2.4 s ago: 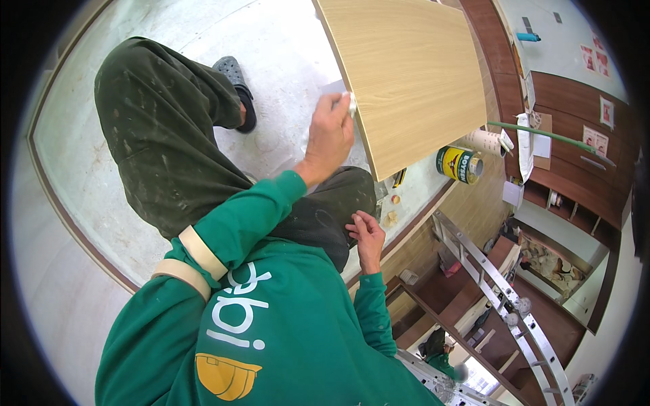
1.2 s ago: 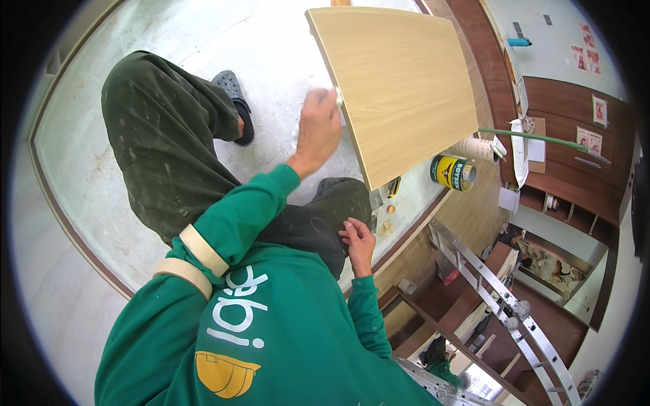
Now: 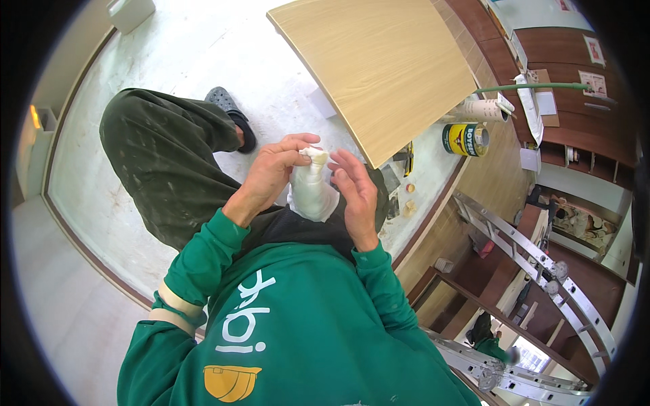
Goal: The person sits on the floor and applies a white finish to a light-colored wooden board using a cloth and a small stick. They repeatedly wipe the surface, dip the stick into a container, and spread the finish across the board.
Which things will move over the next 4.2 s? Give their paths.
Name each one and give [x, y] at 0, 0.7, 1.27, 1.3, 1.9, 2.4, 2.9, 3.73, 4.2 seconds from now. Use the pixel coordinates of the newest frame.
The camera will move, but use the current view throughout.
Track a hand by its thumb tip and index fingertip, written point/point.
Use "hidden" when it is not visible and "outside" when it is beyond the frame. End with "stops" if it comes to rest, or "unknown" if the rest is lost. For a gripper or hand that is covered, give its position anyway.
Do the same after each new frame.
white cloth: [312, 188] [296, 186] [310, 190] [311, 188] [352, 160] [358, 169] [305, 185] [358, 159] [355, 153]
left hand: [303, 157]/[318, 155] [297, 145]/[298, 136] [309, 178]/[314, 161] [311, 179]/[315, 159] [347, 169]/[345, 159] [358, 171]/[353, 166] [364, 161]/[358, 156] [365, 158]/[359, 155] [360, 151]/[355, 150]
right hand: [339, 172]/[338, 153] [312, 159]/[320, 151] [328, 154]/[321, 154] [329, 155]/[322, 154] [365, 178]/[354, 173] [376, 199]/[370, 196] stops

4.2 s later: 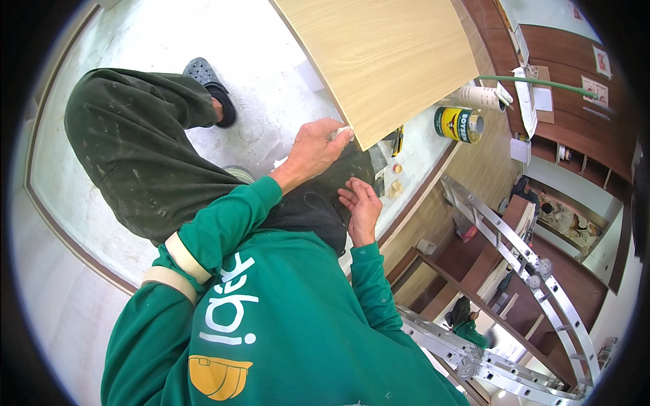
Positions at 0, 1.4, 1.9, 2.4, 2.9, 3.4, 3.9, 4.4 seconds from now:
white cloth: [342, 132] [308, 159] [316, 147] [319, 152] [323, 174] [311, 167] [323, 153] [328, 151]
left hand: [348, 130]/[342, 128] [325, 117]/[327, 123] [332, 101]/[329, 104] [336, 103]/[332, 107] [345, 123]/[341, 126] [317, 126]/[319, 130] [330, 117]/[330, 121] [338, 119]/[340, 125]
right hand: [356, 182]/[352, 179] [351, 184]/[347, 181] [350, 185]/[346, 182] [350, 184]/[347, 181] [349, 182]/[346, 179] [340, 173]/[338, 165] [329, 159]/[331, 154] [349, 177]/[348, 174]

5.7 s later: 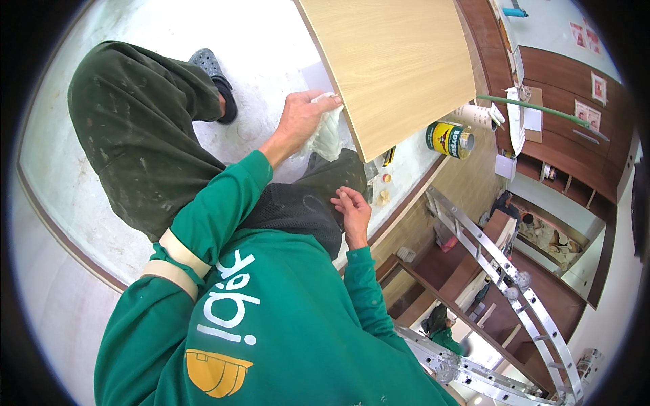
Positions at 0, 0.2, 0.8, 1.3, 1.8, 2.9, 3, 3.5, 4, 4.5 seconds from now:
white cloth: [326, 134] [333, 155] [326, 131] [323, 165] [328, 132] [337, 164] [339, 175] [341, 183] [328, 137] [334, 150]
left hand: [339, 103]/[339, 110] [348, 122]/[346, 128] [339, 102]/[340, 108] [337, 133]/[336, 140] [338, 98]/[338, 102] [352, 140]/[351, 144] [355, 152]/[353, 155] [357, 163]/[355, 165] [340, 112]/[339, 115] [346, 128]/[345, 130]

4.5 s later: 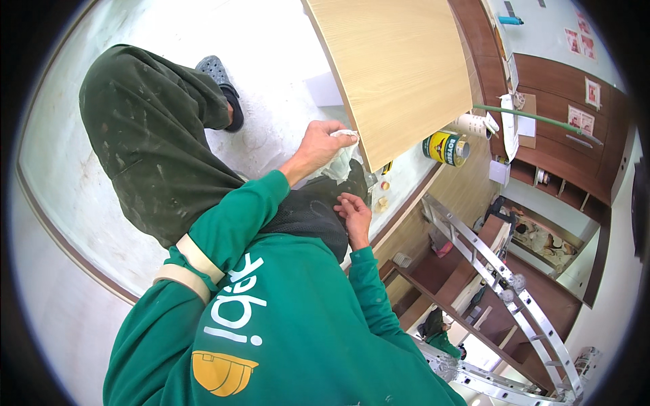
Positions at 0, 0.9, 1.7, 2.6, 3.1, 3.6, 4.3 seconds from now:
white cloth: [340, 160] [319, 178] [306, 172] [316, 186] [365, 215] [384, 237] [388, 217]
left hand: [352, 140]/[351, 141] [334, 147]/[333, 149] [308, 129]/[309, 126] [327, 146]/[338, 137] [168, 55]/[144, 8] [159, 106]/[137, 37] outside
right hand: [344, 200]/[342, 194] [321, 180]/[338, 153] [327, 136]/[324, 125] [353, 137]/[329, 134] [407, 187]/[383, 182] [410, 207]/[401, 202] [392, 169]/[390, 167]

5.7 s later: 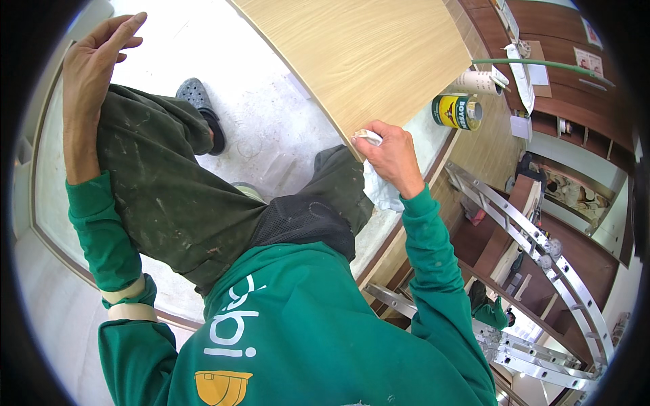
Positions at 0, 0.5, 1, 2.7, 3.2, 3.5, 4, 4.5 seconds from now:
white cloth: [380, 188] [375, 186] [404, 222] [412, 172] [416, 159] [410, 157] [415, 133] [391, 196]
light wooden board: [361, 56] [361, 56] [361, 56] [353, 46] [361, 43] [361, 38] [344, 28] [324, 26]
left hand: [139, 22]/[134, 20] [139, 22]/[133, 20] [132, 23]/[130, 24] outside outside outside outside outside
right hand: [359, 137]/[363, 135] [354, 134]/[360, 132] [392, 169]/[395, 169] [437, 129]/[421, 123] [437, 112]/[422, 110] [430, 106]/[415, 105] [431, 81]/[412, 74] [389, 153]/[397, 130]

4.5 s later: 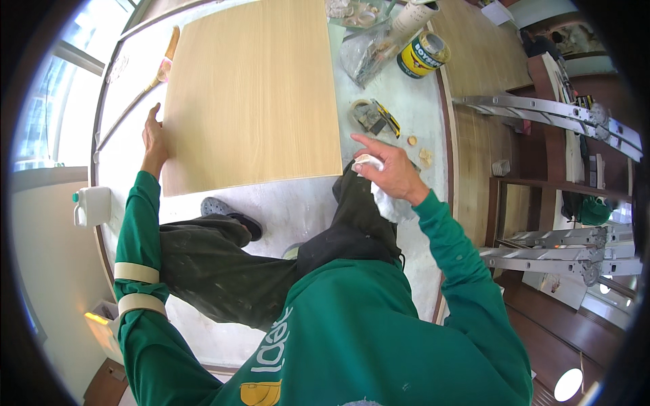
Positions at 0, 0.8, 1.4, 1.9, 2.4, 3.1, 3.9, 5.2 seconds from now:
white cloth: [387, 198] [377, 170] [398, 210] [393, 205] [397, 213] [331, 241] [176, 296] [176, 296]
light wooden board: [252, 97] [266, 91] [275, 100] stops
left hand: [156, 108]/[160, 109] [164, 100]/[179, 112] [167, 98]/[167, 114] [127, 94]/[138, 100] [129, 94]/[138, 99] [323, 252]/[320, 208] [148, 281]/[121, 271] [123, 120]/[130, 125]
right hand: [360, 166]/[356, 138] [357, 126]/[358, 104] [383, 173]/[382, 173] [369, 167]/[375, 169] [372, 178]/[378, 179] [327, 203]/[313, 190] [281, 291]/[274, 281] outside

